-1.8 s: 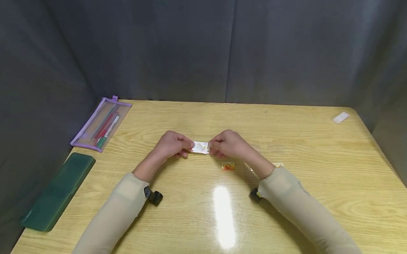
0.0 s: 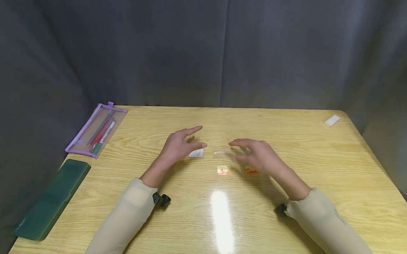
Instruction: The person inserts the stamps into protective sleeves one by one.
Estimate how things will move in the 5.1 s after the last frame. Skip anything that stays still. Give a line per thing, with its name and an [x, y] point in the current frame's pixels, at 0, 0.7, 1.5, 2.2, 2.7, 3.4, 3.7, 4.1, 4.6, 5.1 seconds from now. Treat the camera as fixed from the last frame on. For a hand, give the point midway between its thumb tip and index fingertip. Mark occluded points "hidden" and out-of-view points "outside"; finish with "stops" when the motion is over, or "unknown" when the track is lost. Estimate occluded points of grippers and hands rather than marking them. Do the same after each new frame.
orange and yellow stamp: [224, 170] [224, 170] [223, 171] [235, 153] [238, 147] [242, 130] [243, 130] [241, 131] [241, 128] [238, 131]
clear plastic sleeve: [222, 152] [222, 152] [222, 152] [228, 156] [229, 159] [221, 134] [218, 133] [221, 133] stops
left hand: [205, 135] [220, 147] [218, 149] [222, 150] [224, 157] [220, 136] stops
right hand: [230, 149] [225, 163] [225, 168] [236, 152] [241, 147] [241, 130] [242, 128] [240, 129] stops

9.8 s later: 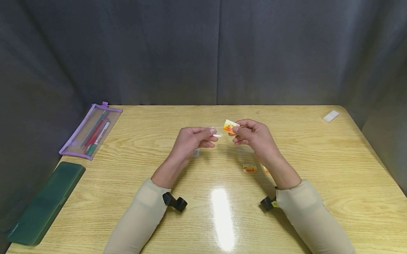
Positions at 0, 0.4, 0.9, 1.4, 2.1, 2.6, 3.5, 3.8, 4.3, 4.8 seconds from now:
orange and yellow stamp: [231, 127] [231, 128] [229, 129] [227, 132] [224, 135] [223, 133] [222, 134] stops
left hand: [215, 131] [214, 130] [213, 129] [214, 129] [218, 133] [219, 132] [220, 133] [220, 135] stops
right hand: [232, 128] [232, 128] [230, 130] [229, 131] [227, 133] [228, 132] [229, 133] [228, 133] [227, 136] [227, 136]

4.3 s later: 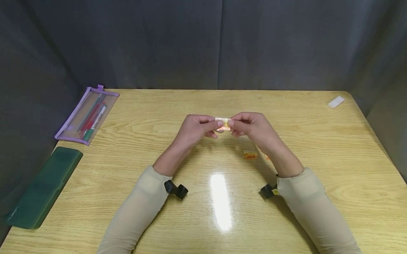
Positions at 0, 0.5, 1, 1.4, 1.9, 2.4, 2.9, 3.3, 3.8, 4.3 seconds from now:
orange and yellow stamp: [223, 124] [222, 124] [221, 123] [223, 122] [222, 124] [218, 126] [217, 132] [216, 133] stops
clear plastic sleeve: [221, 124] [221, 124] [220, 123] [222, 122] [221, 124] [216, 126] [216, 132] [216, 133] stops
left hand: [222, 124] [222, 124] [221, 126] [218, 120] [215, 124] [209, 125] [209, 130] [209, 133] [209, 132] [226, 123]
right hand: [228, 123] [228, 124] [228, 121] [229, 121] [229, 123] [223, 124] [223, 130] [224, 131] [225, 128] [237, 125]

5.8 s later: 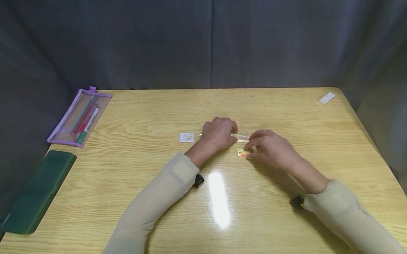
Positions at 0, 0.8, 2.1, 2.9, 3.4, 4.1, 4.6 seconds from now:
orange and yellow stamp: [243, 153] [242, 153] [228, 117] stops
clear plastic sleeve: [240, 138] [232, 137] [210, 123] [212, 122] stops
left hand: [235, 136] [225, 135] [206, 120] [208, 119] [209, 118] stops
right hand: [245, 153] [245, 151] [230, 117] stops

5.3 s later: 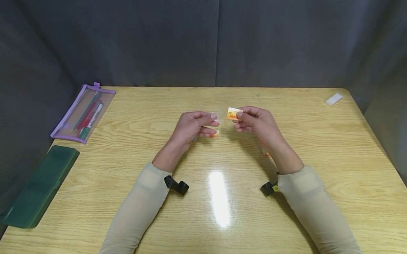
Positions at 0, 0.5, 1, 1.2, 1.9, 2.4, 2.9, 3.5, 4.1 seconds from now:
orange and yellow stamp: [234, 114] [232, 115] [232, 115] [234, 112] [233, 113] [230, 117] [229, 120] stops
right hand: [235, 115] [233, 116] [233, 116] [234, 113] [234, 113] [231, 118] [231, 122] [230, 122] [233, 118]

